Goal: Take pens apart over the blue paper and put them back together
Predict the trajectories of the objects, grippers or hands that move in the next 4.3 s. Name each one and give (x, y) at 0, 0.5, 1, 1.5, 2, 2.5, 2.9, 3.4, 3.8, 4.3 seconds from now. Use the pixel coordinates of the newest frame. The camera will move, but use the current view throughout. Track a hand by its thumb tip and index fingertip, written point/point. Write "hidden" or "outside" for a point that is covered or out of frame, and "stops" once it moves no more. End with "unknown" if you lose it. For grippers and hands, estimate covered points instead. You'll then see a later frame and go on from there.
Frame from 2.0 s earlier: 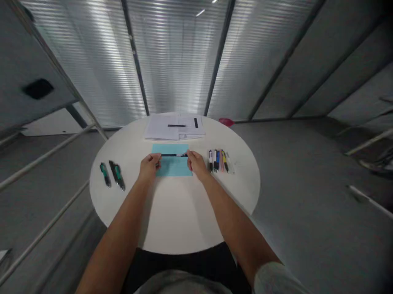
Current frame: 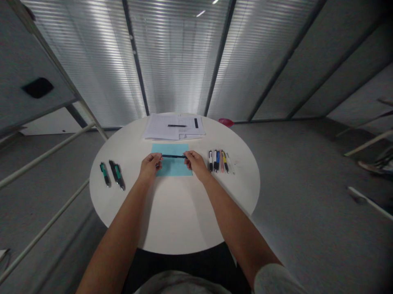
black pen barrel: (175, 156) (176, 155) (182, 153) (188, 156) (180, 156) (179, 162) stops
small metal pen tip: hidden (160, 155) (156, 155) (163, 160) (163, 158) hidden hidden hidden hidden (167, 166)
left hand: (162, 155)/(160, 156) (161, 154)/(159, 156) (156, 154)/(154, 155) (165, 157)/(164, 159) (165, 158)/(162, 158) (168, 160)/(167, 162) (172, 164)/(171, 164) (172, 163)/(171, 166) (164, 158)/(164, 161) (167, 167)/(169, 166)
right hand: (185, 153)/(184, 156) (186, 154)/(186, 155) (193, 149)/(192, 151) (197, 146)/(197, 152) (186, 156)/(187, 156) (183, 163)/(180, 162) (173, 166)/(173, 164) (173, 165)/(173, 167) (176, 160)/(175, 162) (175, 166)/(175, 166)

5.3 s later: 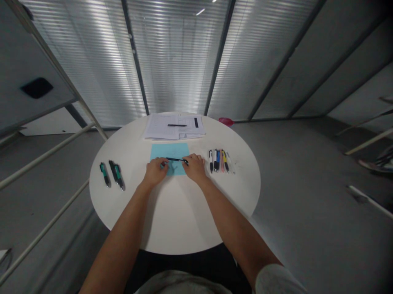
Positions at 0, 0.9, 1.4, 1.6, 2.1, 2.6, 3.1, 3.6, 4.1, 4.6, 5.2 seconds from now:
black pen barrel: (178, 160) (178, 155) (177, 155) (178, 154) (193, 148) (191, 151) (190, 153) (193, 151) (190, 154) stops
thin pen ink refill: hidden hidden hidden hidden (159, 153) (163, 159) (164, 161) stops
left hand: (167, 166)/(168, 163) (160, 153)/(160, 154) (164, 155)/(163, 156) (162, 155)/(162, 156) (155, 153)/(155, 154) (162, 160)/(162, 160) (160, 165)/(163, 162) stops
right hand: (183, 162)/(182, 159) (183, 156)/(180, 155) (184, 155)/(182, 154) (185, 154)/(186, 150) (201, 146)/(203, 148) (197, 147)/(196, 148) (191, 150)/(190, 149) (194, 151)/(194, 148) (193, 160)/(189, 158) (191, 161)/(188, 158) (176, 169)/(175, 167)

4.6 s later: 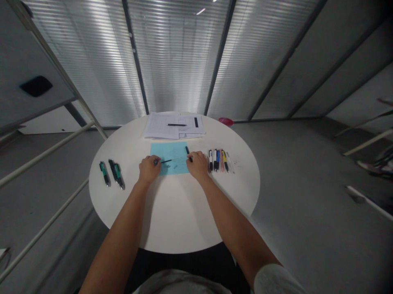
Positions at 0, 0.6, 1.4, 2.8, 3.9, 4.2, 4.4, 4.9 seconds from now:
left hand: (158, 162)/(160, 160) (159, 162)/(160, 160) (172, 164)/(173, 163) (161, 155)/(159, 154) (160, 164)/(162, 161) (159, 165)/(162, 161) (156, 162)/(159, 158) (145, 158)/(149, 155)
right hand: (190, 160)/(188, 157) (176, 168)/(174, 167) (176, 161)/(175, 162) (191, 159)/(189, 156) (181, 164)/(179, 157) (182, 162)/(181, 160) (185, 160)/(183, 157) (194, 159)/(192, 152)

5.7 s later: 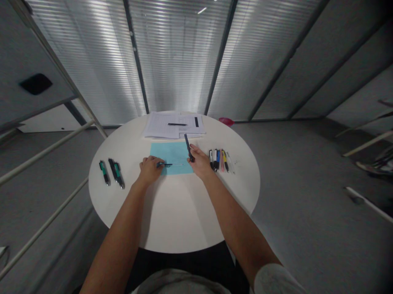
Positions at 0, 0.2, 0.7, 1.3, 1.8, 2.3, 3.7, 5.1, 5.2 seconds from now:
black pen barrel: (189, 148) (190, 148) (189, 151) (180, 157) (178, 160) (178, 160) (183, 156) (180, 162) (180, 163)
thin pen ink refill: (165, 164) (166, 164) (163, 158) (161, 152) (153, 152) (153, 151) hidden hidden hidden
left hand: (163, 166)/(165, 163) (164, 165)/(164, 164) (162, 157)/(163, 158) (166, 156)/(166, 158) (157, 150)/(156, 152) (157, 150)/(155, 152) (168, 166)/(170, 164) (157, 163)/(160, 160) (157, 162)/(159, 160)
right hand: (190, 150)/(190, 145) (191, 149)/(191, 145) (187, 153)/(186, 149) (177, 160)/(177, 161) (178, 162)/(173, 155) (178, 162)/(173, 156) (182, 159)/(181, 154) (181, 165)/(176, 162) (181, 165)/(176, 162)

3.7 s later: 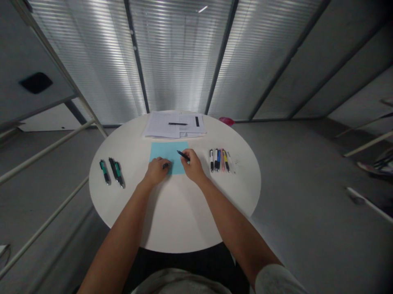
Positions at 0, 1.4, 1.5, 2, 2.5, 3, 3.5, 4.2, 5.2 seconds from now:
black pen barrel: (184, 156) (181, 162) (180, 162) (180, 162) (180, 162) (182, 161) (179, 159) (179, 159) (180, 163)
tiny pen spring: hidden hidden hidden hidden hidden (164, 155) (170, 155) (173, 157) hidden
left hand: (168, 166)/(171, 164) (157, 163)/(161, 160) (157, 162)/(160, 160) (159, 161)/(158, 160) (155, 155)/(155, 154) (164, 154)/(164, 153) (169, 156)/(170, 155) (173, 159)/(173, 157) (174, 161)/(174, 160)
right hand: (183, 158)/(182, 154) (182, 165)/(177, 162) (182, 165)/(177, 162) (179, 164)/(175, 161) (176, 164)/(175, 160) (177, 162)/(176, 158) (179, 162)/(172, 156) (178, 161)/(172, 156) (176, 163)/(174, 161)

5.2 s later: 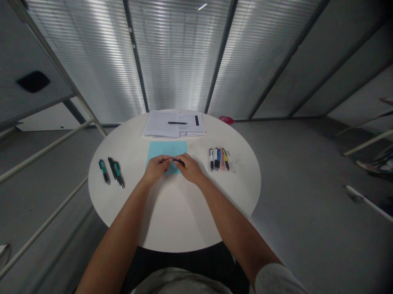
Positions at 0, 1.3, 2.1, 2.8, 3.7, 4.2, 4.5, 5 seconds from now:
small metal pen tip: hidden hidden hidden (159, 152) (169, 158) stops
left hand: (173, 160)/(173, 159) (166, 165)/(166, 161) (159, 160)/(159, 160) (159, 151)/(161, 151) (168, 156)/(167, 158) (170, 158)/(169, 158) (171, 158)/(169, 159) (171, 162)/(170, 161)

